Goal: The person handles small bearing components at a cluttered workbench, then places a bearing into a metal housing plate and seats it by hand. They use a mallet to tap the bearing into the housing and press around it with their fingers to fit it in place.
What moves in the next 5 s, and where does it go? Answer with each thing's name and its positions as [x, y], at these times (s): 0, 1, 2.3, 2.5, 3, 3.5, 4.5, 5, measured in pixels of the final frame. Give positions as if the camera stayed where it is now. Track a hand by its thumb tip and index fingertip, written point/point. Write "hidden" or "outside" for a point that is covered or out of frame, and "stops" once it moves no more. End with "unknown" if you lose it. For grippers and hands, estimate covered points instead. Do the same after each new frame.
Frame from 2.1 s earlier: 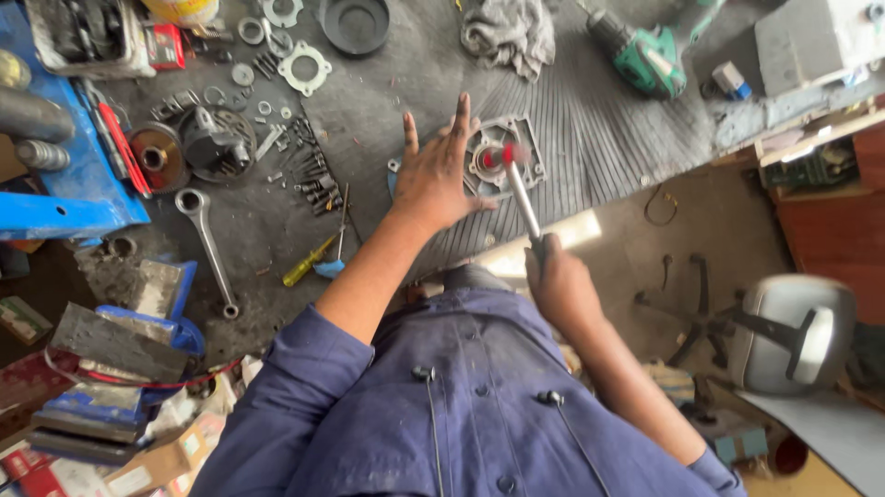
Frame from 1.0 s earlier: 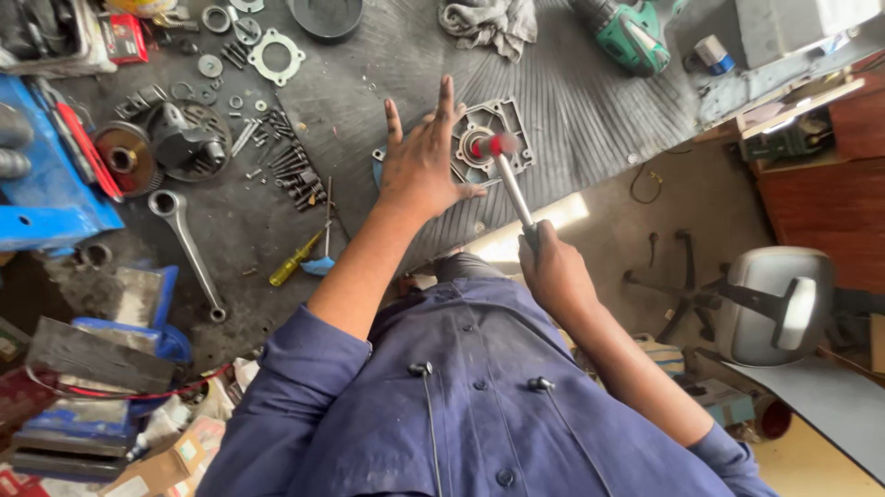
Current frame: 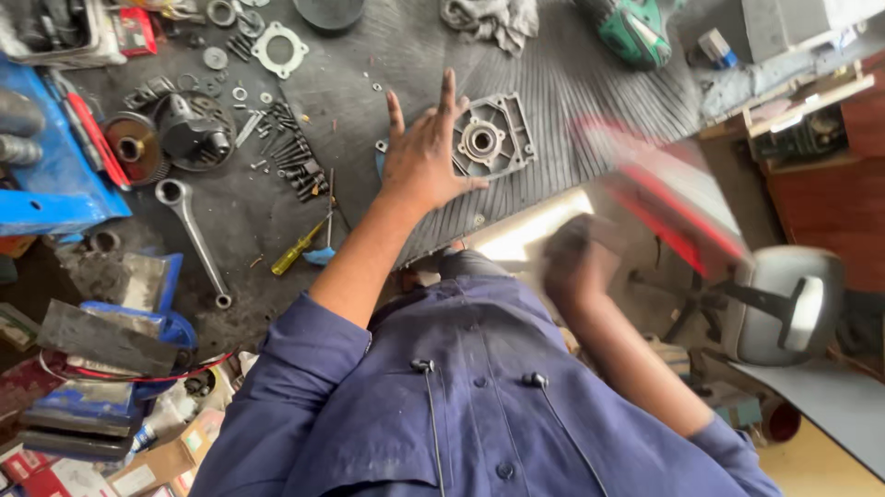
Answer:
red-tipped mallet: [622, 221] [605, 154] [594, 90] [594, 90] [589, 97] [538, 194] [549, 187] [623, 182]
blue and silver housing plate: [458, 145] [458, 145] [458, 145] [458, 145] [458, 145] [458, 145] [458, 145] [493, 184]
left hand: [488, 190]/[441, 69] [502, 184]/[487, 143] [494, 165]/[482, 134] [466, 195]/[444, 142] [459, 201]/[430, 122] [475, 188]/[421, 86] [473, 190]/[428, 72] [467, 198]/[474, 180]
right hand: [561, 230]/[571, 224] [592, 190]/[605, 172] [515, 164]/[498, 127] [501, 172]/[489, 131] [599, 127]/[620, 102] [544, 231]/[545, 233] [550, 218]/[548, 228] [611, 210]/[598, 217]

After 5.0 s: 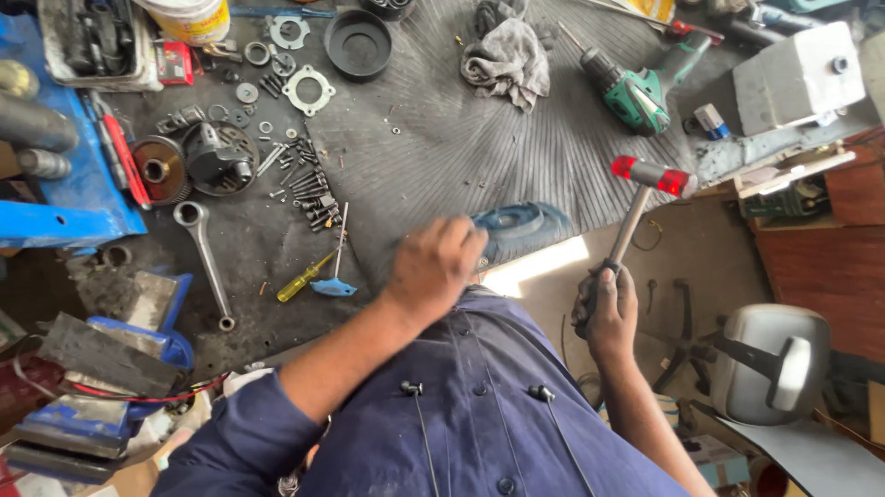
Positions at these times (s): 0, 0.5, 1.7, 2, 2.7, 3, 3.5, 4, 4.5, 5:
red-tipped mallet: [621, 244] [605, 250] [578, 163] stops
blue and silver housing plate: [498, 235] [482, 251] [457, 212] stops
four-hole metal retainer ring: [308, 90] [308, 90] [308, 90] [308, 90] [308, 90] [308, 90] [308, 90] [370, 112] [485, 197] [482, 200]
left hand: [473, 247]/[481, 232] [480, 281]/[483, 272] [486, 253]/[479, 193] [479, 250]/[472, 187] [476, 243]/[455, 206] [471, 236]/[448, 204] [337, 101]/[320, 89] [378, 115]/[375, 103] [486, 223]/[482, 204] [468, 214]/[462, 202]
right hand: [608, 269]/[595, 274] [600, 272]/[583, 276] [568, 192]/[573, 169] [522, 234]/[502, 179] [516, 193]/[514, 168] [468, 164]/[463, 145] [507, 140]/[502, 95] [537, 157]/[533, 143] [516, 198]/[507, 179] [510, 201]/[504, 186]

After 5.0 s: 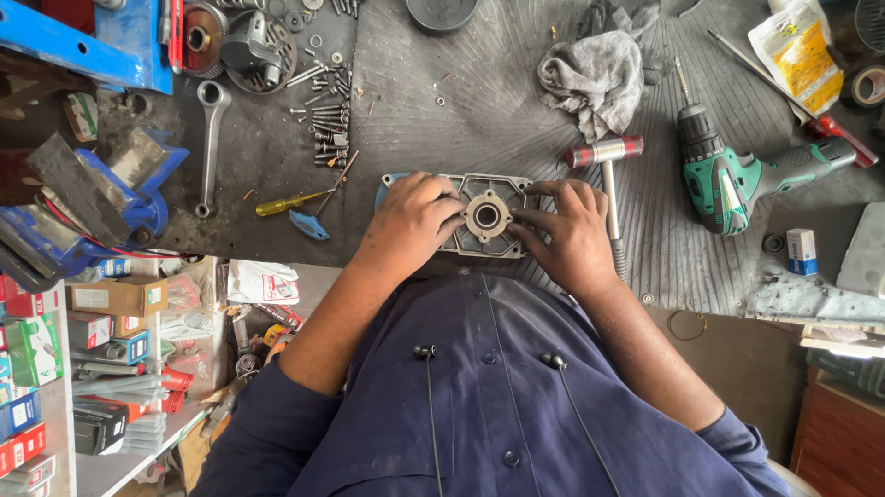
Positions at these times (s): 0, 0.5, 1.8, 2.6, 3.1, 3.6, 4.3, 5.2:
left hand: [461, 223]/[460, 208] [460, 227]/[458, 208] [336, 65]/[339, 61] [326, 67]/[329, 64] [326, 70]/[324, 67] [337, 13]/[339, 38] [338, 89]/[325, 75] [335, 80]/[329, 80]
right hand: [512, 231]/[514, 213] [515, 227]/[514, 212] [523, 228]/[527, 200] [505, 263]/[511, 239] [469, 260]/[474, 238] [461, 263]/[466, 240] [473, 269]/[479, 246] [503, 267]/[507, 246]

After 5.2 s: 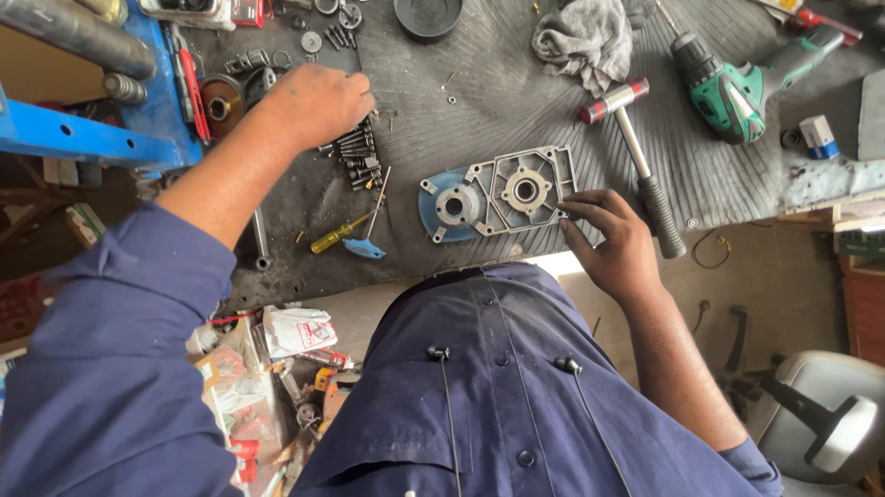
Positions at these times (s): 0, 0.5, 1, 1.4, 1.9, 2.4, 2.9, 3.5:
small dark screw: hidden hidden [554, 208] [577, 179] [558, 182] [556, 181] stops
small dark screw: hidden hidden hidden [536, 224] [510, 189] stops
left hand: [355, 105]/[350, 107] [507, 201]/[504, 201] [548, 220]/[552, 217] [523, 210]/[521, 205] [510, 194]/[506, 181] [510, 205]/[506, 195] [520, 197]/[511, 188] [518, 194]/[509, 179]
right hand: [563, 226]/[561, 206] [555, 234]/[556, 209] [563, 226]/[563, 211] [592, 191]/[589, 176] [572, 190]/[568, 177] [569, 189]/[564, 175] [565, 192]/[561, 179] [557, 191]/[563, 183]

